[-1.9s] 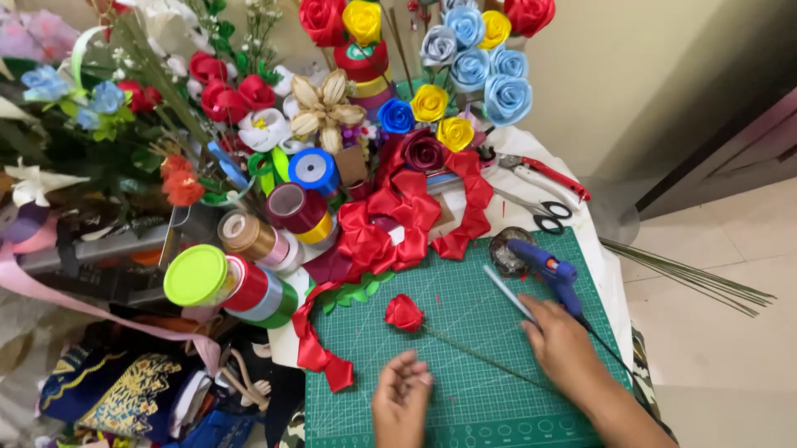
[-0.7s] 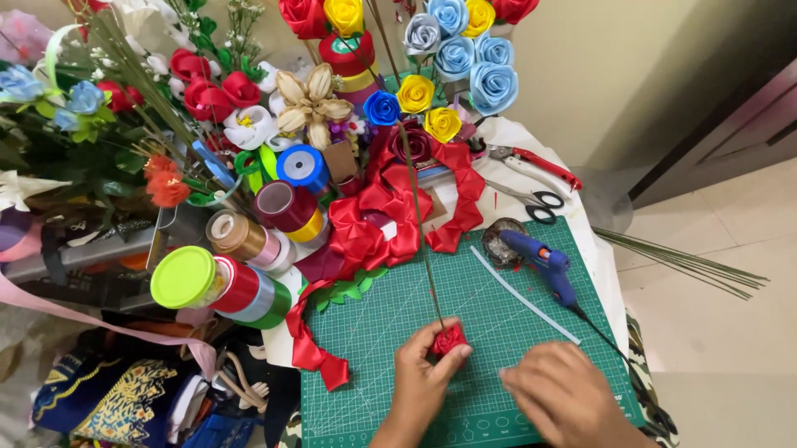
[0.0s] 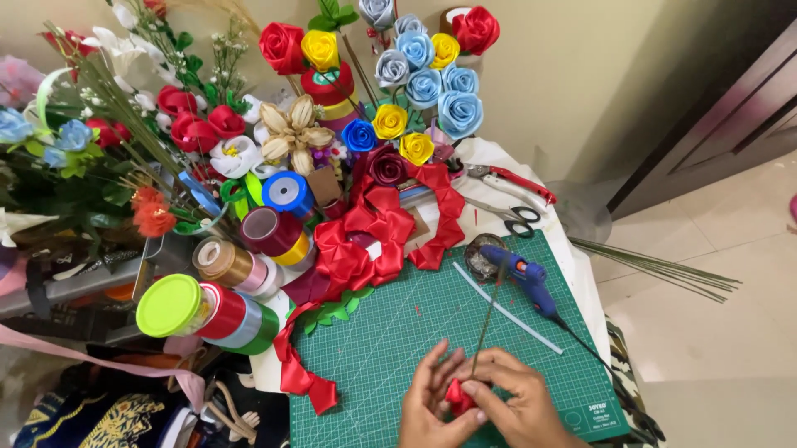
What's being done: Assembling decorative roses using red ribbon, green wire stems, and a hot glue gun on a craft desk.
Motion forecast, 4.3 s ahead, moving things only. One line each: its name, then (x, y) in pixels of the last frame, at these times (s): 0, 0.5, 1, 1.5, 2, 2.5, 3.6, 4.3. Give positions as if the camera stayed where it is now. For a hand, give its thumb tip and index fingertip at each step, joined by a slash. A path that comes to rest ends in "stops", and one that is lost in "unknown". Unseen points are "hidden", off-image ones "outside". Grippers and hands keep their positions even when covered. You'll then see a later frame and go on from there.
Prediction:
red ribbon rose on green wire stem: (460, 397) (454, 397) (432, 373) (431, 355) (418, 340) stops
black-handled scissors: (508, 217) (508, 217) (512, 217) (544, 197) (510, 403) (498, 379) (505, 379) (495, 379)
left hand: (487, 414)/(445, 344) (443, 372)/(463, 352) (412, 349)/(432, 339) (409, 331)/(428, 320) (388, 331)/(398, 310) (391, 335)/(403, 318) (388, 337)/(398, 313) (394, 335)/(410, 314)
right hand: (468, 383)/(456, 379) (459, 390)/(452, 384) (528, 228)/(530, 217) (556, 207)/(558, 205) (542, 418)/(556, 431) (512, 399)/(538, 394) (511, 394)/(547, 407) (510, 400)/(538, 399)

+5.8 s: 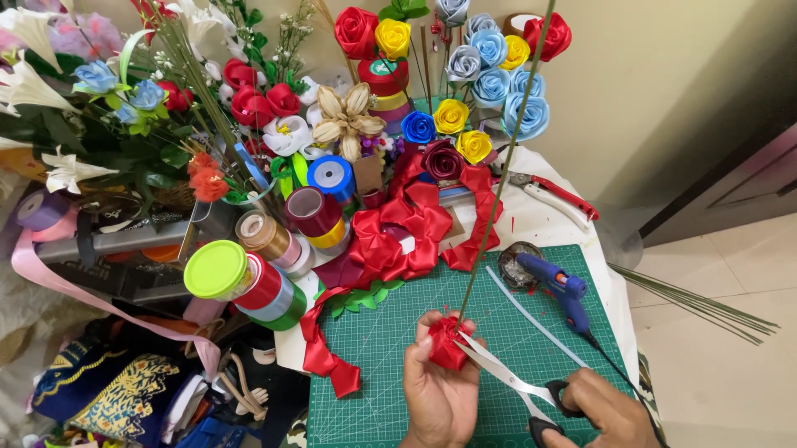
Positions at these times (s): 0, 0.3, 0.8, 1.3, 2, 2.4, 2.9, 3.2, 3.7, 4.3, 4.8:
red ribbon rose on green wire stem: (448, 343) (446, 349) (446, 350) (454, 361) (452, 388) (452, 390) (450, 389) (447, 369) (444, 370) (463, 364) (475, 370)
black-handled scissors: (524, 387) (524, 393) (528, 394) (542, 390) (530, 403) (530, 406) (540, 399) (569, 364) (559, 246) stops
left hand: (429, 339)/(437, 320) (431, 330)/(435, 328) (432, 331)/(435, 332) (452, 330)/(467, 340) (472, 358)/(469, 376) (472, 367)/(470, 380) (472, 365)/(470, 381) (420, 326)/(462, 343) (433, 366)/(455, 347) (477, 376)/(467, 333) (494, 387)/(485, 354)
right hand: (534, 414)/(577, 422) (537, 418)/(571, 424) (547, 411)/(573, 416) (560, 421)/(570, 412) (550, 431)/(573, 419) (549, 426)/(570, 422) (548, 430)/(573, 422) (578, 389)/(580, 386) (566, 263)/(576, 255) (540, 350)/(525, 333) (530, 374)/(518, 364)

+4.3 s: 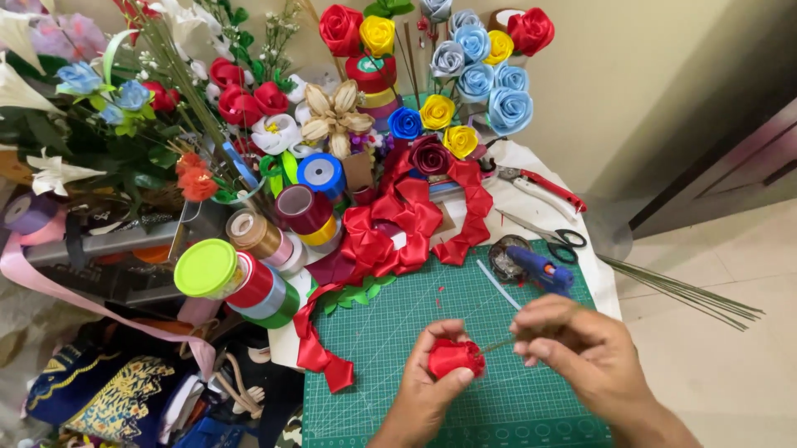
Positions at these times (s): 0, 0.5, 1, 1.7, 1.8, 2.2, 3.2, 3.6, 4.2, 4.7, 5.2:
red ribbon rose on green wire stem: (456, 360) (468, 365) (469, 350) (467, 344) (467, 344) (472, 342) (478, 338) (468, 340) stops
blue hot glue gun: (547, 271) (547, 271) (547, 271) (547, 271) (547, 271) (547, 271) (547, 271) (549, 273) (550, 354) (526, 352) (527, 353)
left hand: (470, 371)/(461, 328) (488, 381)/(478, 349) (483, 363)/(473, 337) (463, 347)/(462, 324) (461, 346)/(463, 327) (462, 336)/(470, 311) (496, 312)/(492, 303) (487, 314)/(487, 300) (478, 319)/(470, 309) (483, 323)/(474, 316) (484, 323)/(477, 313)
right hand: (531, 344)/(516, 327) (521, 368)/(510, 357) (491, 354)/(483, 343) (475, 340)/(470, 333) (475, 338)/(470, 327) (495, 335)/(478, 310) (520, 339)/(519, 309) (539, 297)/(555, 286) (549, 377)/(540, 375) (524, 368)/(526, 366) (524, 371)/(528, 368)

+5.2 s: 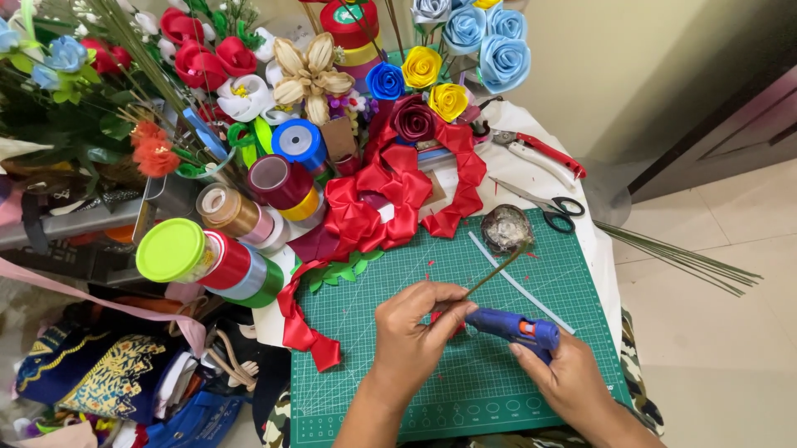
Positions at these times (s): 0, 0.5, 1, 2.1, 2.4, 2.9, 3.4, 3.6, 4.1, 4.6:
red ribbon rose on green wire stem: (453, 325) (453, 324) (442, 320) (456, 322) (457, 322) (452, 334) (438, 334) (439, 337) (472, 350) (473, 349)
blue hot glue gun: (519, 330) (525, 338) (517, 339) (523, 329) (525, 330) (552, 252) (547, 247) stops
left hand: (473, 306)/(466, 295) (472, 304)/(463, 298) (477, 305)/(465, 300) (475, 305)/(464, 299) (474, 305)/(463, 299) (464, 315)/(455, 311) (469, 324)/(461, 322) (476, 327)/(466, 325) (354, 281)/(337, 268) (363, 269)/(350, 266)
right hand: (517, 348)/(520, 344) (523, 357)/(526, 345) (516, 359)/(519, 347) (520, 348)/(524, 338) (523, 348)/(528, 341) (544, 263)/(547, 266) (556, 267)/(617, 232) (493, 334)/(498, 292) (496, 321)/(486, 316) (497, 315)/(485, 312)

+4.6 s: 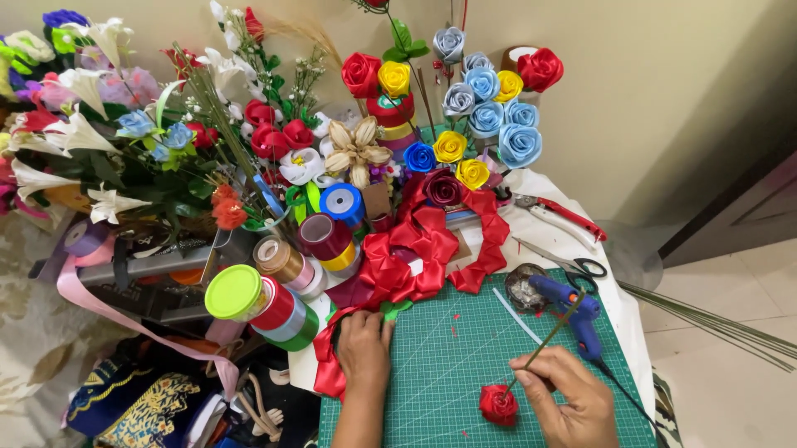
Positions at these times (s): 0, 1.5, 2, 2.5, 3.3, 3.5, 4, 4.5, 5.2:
red ribbon rose on green wire stem: (498, 403) hidden hidden hidden (497, 422) (494, 420) (491, 416) (489, 415) (485, 405)
green ribbon calyx: hidden (464, 308) (478, 313) (499, 338) (507, 403) (507, 405) (500, 405) stops
left hand: (392, 321)/(380, 317) (462, 295)/(457, 303) (470, 295)/(462, 308) (490, 318)/(476, 332) (504, 387)/(500, 397) (503, 391)/(499, 401) (490, 396)/(483, 400) (491, 412)/(490, 401) (503, 425)/(495, 380)

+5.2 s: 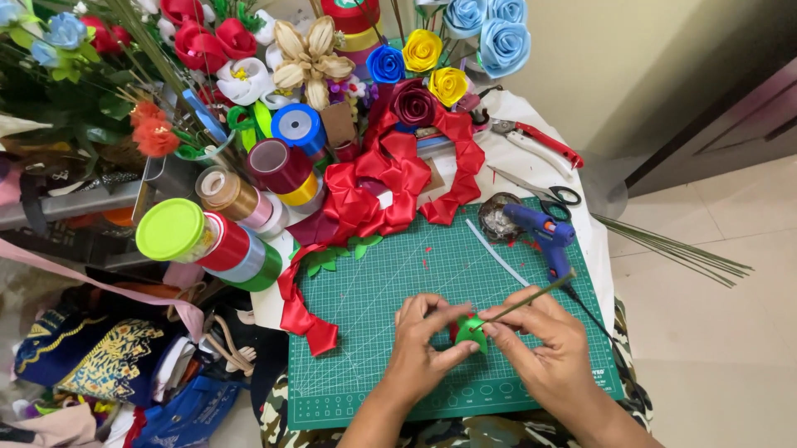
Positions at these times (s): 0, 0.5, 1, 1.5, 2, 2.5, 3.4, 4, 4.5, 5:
red ribbon rose on green wire stem: (461, 330) (467, 338) (464, 332) (463, 336) (438, 339) (378, 403) (389, 292) (445, 228) (465, 205) (475, 201)
green ribbon calyx: (472, 332) (471, 328) (472, 327) (468, 327) (462, 331) (408, 383) (426, 282) (461, 268) (468, 246) (462, 244)
left hand: (477, 346)/(471, 306) (465, 331)/(467, 322) (472, 338)/(466, 320) (452, 330)/(458, 323) (433, 372)/(438, 327) (329, 392)/(387, 326) (379, 284)/(377, 229) (457, 201)/(440, 176) (481, 181)/(458, 159) (494, 178)/(457, 154)
right hand: (486, 326)/(477, 316) (478, 326)/(468, 318) (477, 333)/(471, 323) (476, 333)/(470, 317) (520, 304)/(502, 307) (447, 332)/(434, 340) (454, 293)/(448, 277) (481, 267)/(494, 249) (497, 234)/(503, 221) (488, 231)/(519, 164)

